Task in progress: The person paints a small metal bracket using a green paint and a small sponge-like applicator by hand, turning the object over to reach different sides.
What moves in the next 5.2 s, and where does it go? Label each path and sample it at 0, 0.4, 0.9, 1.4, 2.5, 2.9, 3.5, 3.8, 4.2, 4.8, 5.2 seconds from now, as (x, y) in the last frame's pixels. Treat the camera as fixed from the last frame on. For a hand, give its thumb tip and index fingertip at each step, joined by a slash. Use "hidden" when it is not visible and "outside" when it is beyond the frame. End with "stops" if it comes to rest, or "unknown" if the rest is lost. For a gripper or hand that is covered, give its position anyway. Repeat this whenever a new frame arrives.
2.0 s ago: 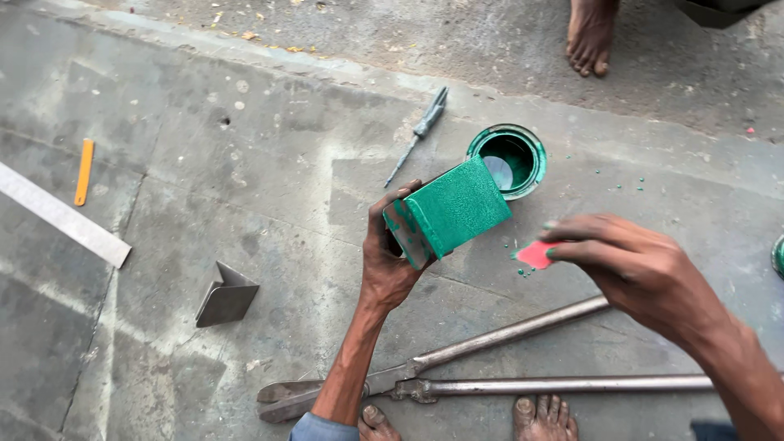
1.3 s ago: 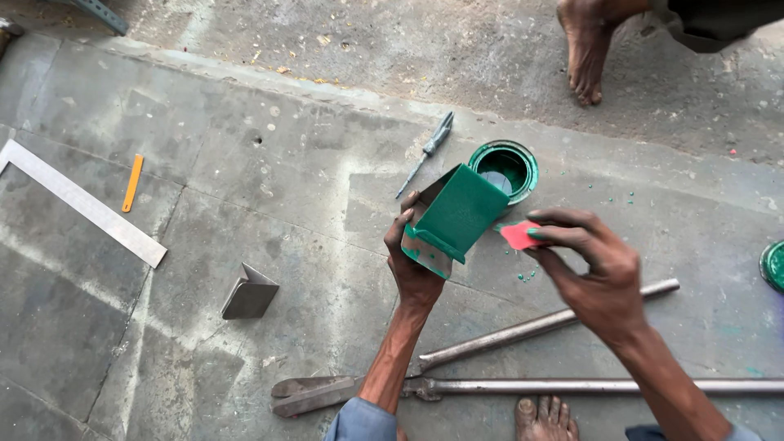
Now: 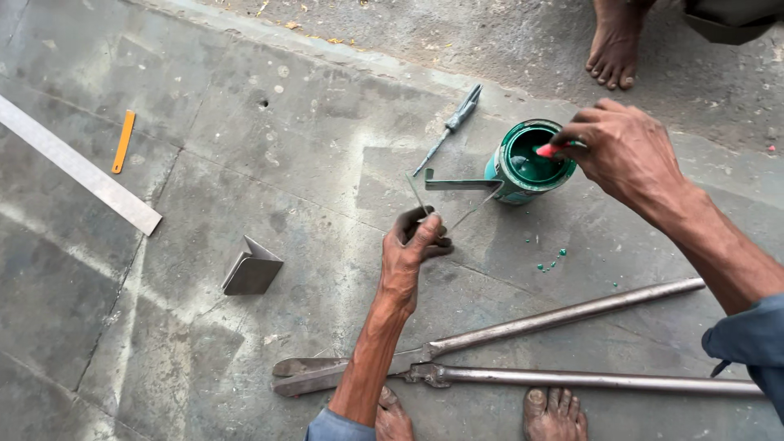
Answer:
green-painted bent metal bracket: (456, 196) (463, 199) (465, 182) (488, 181) (487, 186) (487, 184) (493, 188) (483, 167) (451, 170) (476, 173) (498, 172)
small pink sponge applicator: (545, 151) (577, 163) (591, 162) (509, 208) (514, 207) (540, 189) (506, 221) (574, 183) (528, 155) (566, 169) (569, 213)
left hand: (433, 222)/(435, 216) (470, 234)/(431, 198) (479, 236)/(431, 189) (506, 233)/(450, 188) (506, 236)/(453, 186) (505, 237)/(453, 188) (502, 242)/(456, 188) (489, 219)/(446, 167) (446, 216)/(402, 157) (473, 218)/(427, 156) (494, 233)/(450, 167)
right hand: (554, 157)/(559, 143) (600, 165)/(596, 153) (612, 164)/(607, 151) (527, 212)/(527, 199) (535, 219)/(535, 209) (545, 205)/(546, 197) (523, 241)/(518, 227) (588, 192)/(587, 182) (536, 162)/(537, 154) (575, 171)/(584, 163) (598, 225)/(606, 206)

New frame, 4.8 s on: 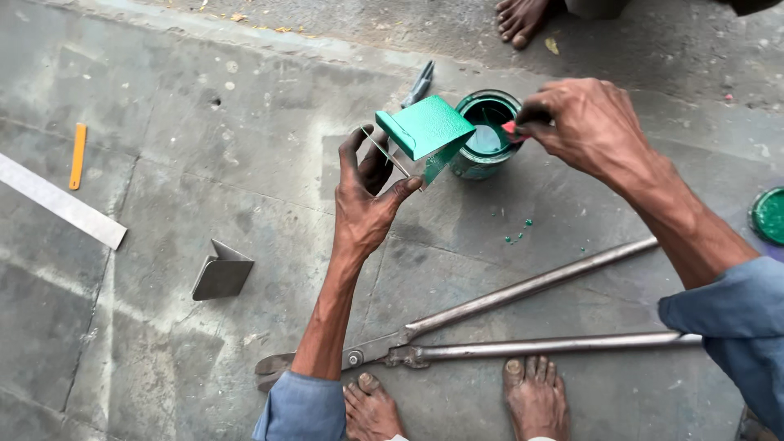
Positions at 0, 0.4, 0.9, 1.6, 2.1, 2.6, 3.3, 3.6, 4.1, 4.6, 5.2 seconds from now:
green-painted bent metal bracket: (420, 140) (438, 135) (447, 137) (448, 139) (453, 144) (451, 143) (445, 147) (451, 150) (439, 144) (444, 145) (444, 149)
small pink sponge applicator: (510, 129) (511, 168) (489, 176) (459, 186) hidden hidden (463, 195) (462, 197) (461, 202) (455, 193) hidden
left hand: (422, 184)/(371, 128) (440, 196)/(392, 135) (464, 202)/(399, 143) (460, 207)/(396, 147) (465, 206)/(403, 150) (465, 208)/(401, 149) (457, 214)/(393, 153) (461, 218)/(399, 153) (451, 210)/(388, 150) (454, 210)/(397, 150) (451, 216)/(394, 151)
right hand: (518, 129)/(526, 120) (539, 177)/(545, 158) (455, 180)/(456, 163) (476, 197)/(471, 188) (470, 190)/(471, 179) (466, 197)/(466, 181) (475, 211)/(477, 204) (456, 196)/(462, 202) (482, 220)/(477, 211) (464, 205)/(469, 204) (459, 206)/(466, 210)

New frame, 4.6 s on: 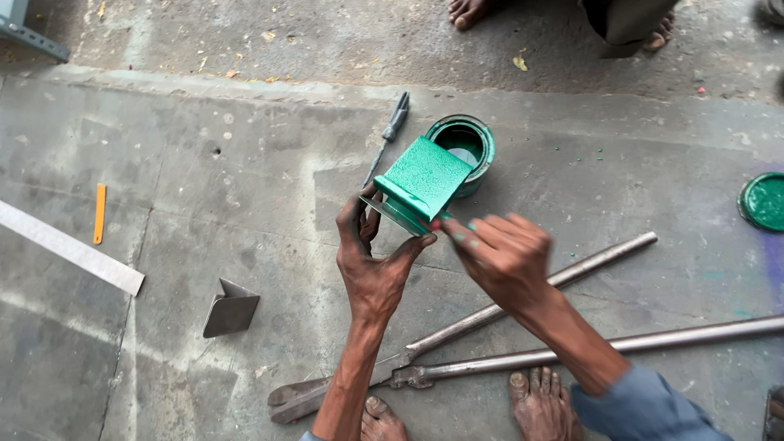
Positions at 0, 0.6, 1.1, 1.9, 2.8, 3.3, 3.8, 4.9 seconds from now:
green-painted bent metal bracket: (418, 184) (417, 187) (418, 190) (409, 193) (392, 183) (385, 178) (390, 175) (434, 169)
small pink sponge applicator: (436, 225) hidden hidden (435, 231) (490, 171) (460, 161) (530, 157) hidden
left hand: (436, 242)/(373, 193) (433, 248)/(370, 195) (429, 246)/(369, 193) (417, 249)/(362, 190) (400, 234)/(340, 182) (398, 230)/(334, 180) (406, 223)/(343, 172) (443, 226)/(379, 168)
right hand: (446, 236)/(451, 234) (441, 238)/(449, 241) (429, 231)/(439, 235) (454, 257)/(454, 243) (496, 185)/(504, 184) (463, 150)/(489, 159) (535, 162)/(549, 161) (448, 194)/(462, 208)

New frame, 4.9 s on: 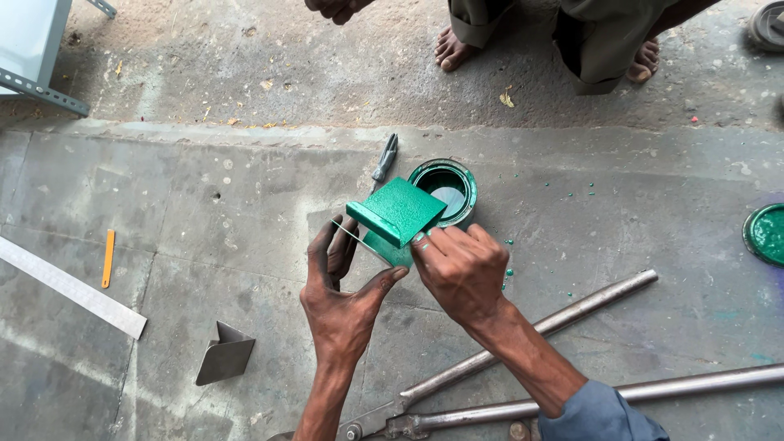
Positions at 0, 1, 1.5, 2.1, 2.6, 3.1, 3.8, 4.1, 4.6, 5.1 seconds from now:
green-painted bent metal bracket: (392, 219) (394, 222) (398, 223) (390, 224) (396, 231) (396, 242) (400, 240) (403, 239) (411, 240) (403, 239)
small pink sponge applicator: hidden (424, 240) (419, 253) (413, 271) (419, 255) (429, 256) (442, 257) (447, 257) hidden hidden
left hand: (404, 274)/(341, 221) (402, 275)/(340, 219) (401, 280)/(342, 221) (398, 283)/(339, 223) (403, 283)/(344, 227) (415, 278)/(350, 223) (427, 267)/(362, 215) (431, 268)/(368, 214) (440, 276)/(373, 206) (432, 275)/(365, 209)
right hand: (410, 241)/(425, 254) (423, 257)/(441, 271) (416, 256)/(428, 256) (422, 286)/(429, 286) (429, 277)/(443, 285) (436, 256)/(445, 264) (449, 264)/(453, 266) (468, 272)/(467, 265) (459, 268)/(463, 271) (449, 266)/(454, 270)

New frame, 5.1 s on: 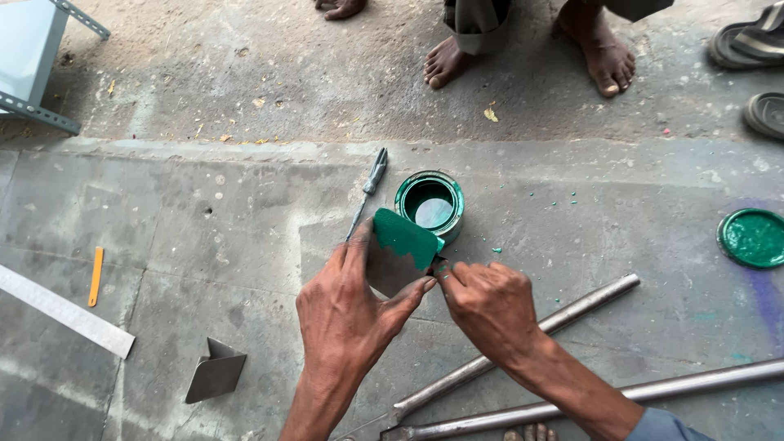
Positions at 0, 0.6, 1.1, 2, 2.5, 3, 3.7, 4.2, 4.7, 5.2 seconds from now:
right hand: (448, 279)/(452, 283) (450, 280)/(460, 289) (452, 279)/(461, 285) (458, 282)/(461, 285) (466, 289)/(472, 294) (458, 283)/(464, 287) (457, 282)/(461, 281) (466, 289)/(467, 288) (452, 282)/(460, 288) (444, 291)/(464, 310)

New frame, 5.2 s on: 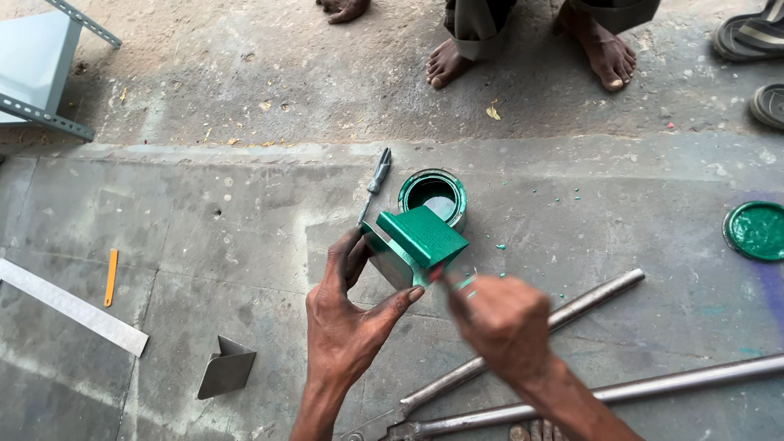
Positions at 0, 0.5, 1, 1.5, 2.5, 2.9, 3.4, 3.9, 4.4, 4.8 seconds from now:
green-painted bent metal bracket: (414, 245) (416, 245) (421, 250) (414, 249) (438, 327) (443, 323) (398, 299) (376, 253) (393, 242) (397, 239)
small pink sponge applicator: (435, 273) (422, 266) (427, 280) (513, 293) (471, 300) (498, 204) (423, 213) (478, 191) (426, 260) (426, 277)
left hand: (423, 293)/(366, 226) (429, 296)/(368, 229) (433, 299)/(374, 232) (415, 308)/(367, 231) (402, 363)/(431, 340) (405, 367)/(400, 320) (374, 345)/(373, 321) (378, 306)/(328, 253) (406, 291)/(345, 244) (411, 295)/(349, 244)
right hand: (444, 289)/(464, 306) (440, 273)/(449, 282) (446, 294)/(451, 288) (540, 311)/(536, 290) (502, 285)/(484, 270) (524, 218)/(523, 200) (435, 214)/(436, 209) (499, 194)/(502, 185) (441, 284)/(442, 269) (443, 279)/(450, 270)

